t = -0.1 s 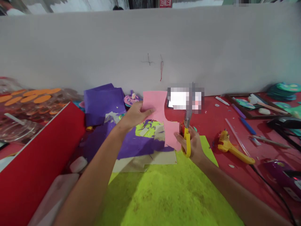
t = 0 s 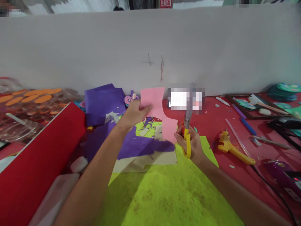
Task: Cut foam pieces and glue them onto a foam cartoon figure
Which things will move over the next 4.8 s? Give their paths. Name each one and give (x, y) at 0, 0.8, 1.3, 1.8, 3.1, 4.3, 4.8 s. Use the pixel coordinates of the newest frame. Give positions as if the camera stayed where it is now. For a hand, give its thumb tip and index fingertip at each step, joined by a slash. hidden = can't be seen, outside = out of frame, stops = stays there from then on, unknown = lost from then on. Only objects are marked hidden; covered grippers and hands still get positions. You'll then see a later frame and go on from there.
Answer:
yellow-handled scissors: (187, 129) (171, 134) (172, 135) (173, 134) (174, 133) (172, 133) (171, 136)
pink foam sheet: (153, 103) (130, 78) (139, 81) (147, 86) (152, 90) (146, 88) (149, 90)
left hand: (156, 107)/(147, 112) (137, 89)/(133, 95) (145, 91)/(141, 96) (150, 95)/(145, 102) (152, 99)/(146, 106) (146, 97)/(145, 99) (151, 98)/(147, 102)
right hand: (173, 133)/(179, 134) (171, 143)/(167, 148) (173, 143)/(167, 148) (174, 142)/(168, 147) (174, 142)/(171, 147) (173, 140)/(170, 150) (176, 141)/(166, 150)

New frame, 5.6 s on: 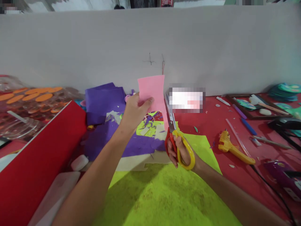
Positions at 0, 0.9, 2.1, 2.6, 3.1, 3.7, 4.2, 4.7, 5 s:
yellow-handled scissors: (173, 131) (190, 127) (174, 144) (176, 142) (185, 131) (187, 129) (177, 133) stops
pink foam sheet: (152, 93) (172, 124) (156, 140) (157, 138) (169, 126) (161, 102) (150, 84) (150, 83) (153, 85)
pink foam scrap: hidden hidden hidden (130, 102) (117, 113) stops
left hand: (154, 99)/(153, 101) (165, 117)/(163, 122) unknown
right hand: (177, 136)/(170, 148) (174, 135)/(181, 141) (162, 155)/(171, 154) (165, 152)/(174, 152) (171, 140)/(181, 145) (182, 135)/(179, 143) (175, 142)/(169, 146) (171, 144)/(169, 145) (173, 144)/(170, 146)

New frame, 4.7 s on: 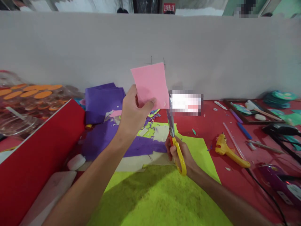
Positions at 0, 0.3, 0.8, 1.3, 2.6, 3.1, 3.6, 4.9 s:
pink foam sheet: (151, 85) (153, 87) (153, 87) (154, 88) (152, 87) (149, 88) (150, 91) (159, 98)
left hand: (154, 101)/(149, 93) (155, 102)/(150, 94) (156, 102)/(151, 94) (158, 103)/(152, 94) (158, 102)/(152, 94) (162, 98)/(156, 95) (159, 99)/(153, 111) (166, 107)/(158, 115)

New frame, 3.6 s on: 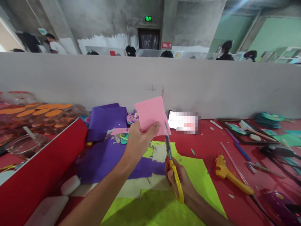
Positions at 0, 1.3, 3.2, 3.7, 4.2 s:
pink foam sheet: (152, 116) (161, 121) (167, 132) (167, 133) (171, 137)
left hand: (159, 123)/(154, 132) (166, 129)/(159, 136) (169, 132)/(165, 137) (170, 133)/(166, 139) (173, 137)/(168, 144)

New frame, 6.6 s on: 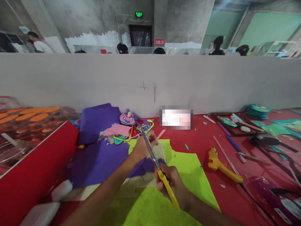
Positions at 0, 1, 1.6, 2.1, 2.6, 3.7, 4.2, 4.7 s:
yellow-handled scissors: (159, 169) (168, 155) (165, 155) (162, 157) stops
narrow pink foam strip: (159, 136) (151, 124) (151, 127) stops
left hand: (158, 141)/(155, 141) (154, 126)/(155, 130) (153, 127)/(148, 119) (152, 127)/(151, 130) (150, 126)/(150, 131) stops
right hand: (151, 183)/(161, 182) (166, 163)/(165, 170) (163, 163)/(161, 169) (156, 166)/(159, 169) (155, 167)/(157, 168) (159, 159)/(160, 169) (161, 155)/(161, 168) (159, 158)/(163, 168)

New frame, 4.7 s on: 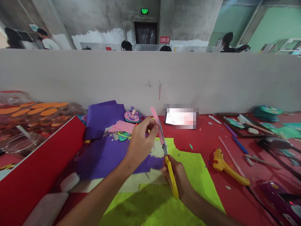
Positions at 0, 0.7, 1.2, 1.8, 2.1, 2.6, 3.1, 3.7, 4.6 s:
narrow pink foam strip: (158, 126) (156, 127) (160, 130) (163, 133) (163, 133) (161, 133) (160, 134) (158, 135) (157, 133)
left hand: (156, 125)/(157, 131) (154, 122)/(153, 130) (158, 128)/(158, 134) (160, 130)/(158, 137) (160, 131)/(158, 138) (159, 127)/(157, 135) (157, 128)/(156, 134) (156, 125)/(154, 133) (154, 123)/(151, 132)
right hand: (163, 155)/(167, 166) (161, 159)/(166, 170) (163, 166)/(160, 166) (164, 163)/(162, 163) (161, 163)/(164, 166) (161, 163)/(165, 167) (161, 162)/(165, 169) (158, 166)/(167, 170) (165, 160)/(164, 165)

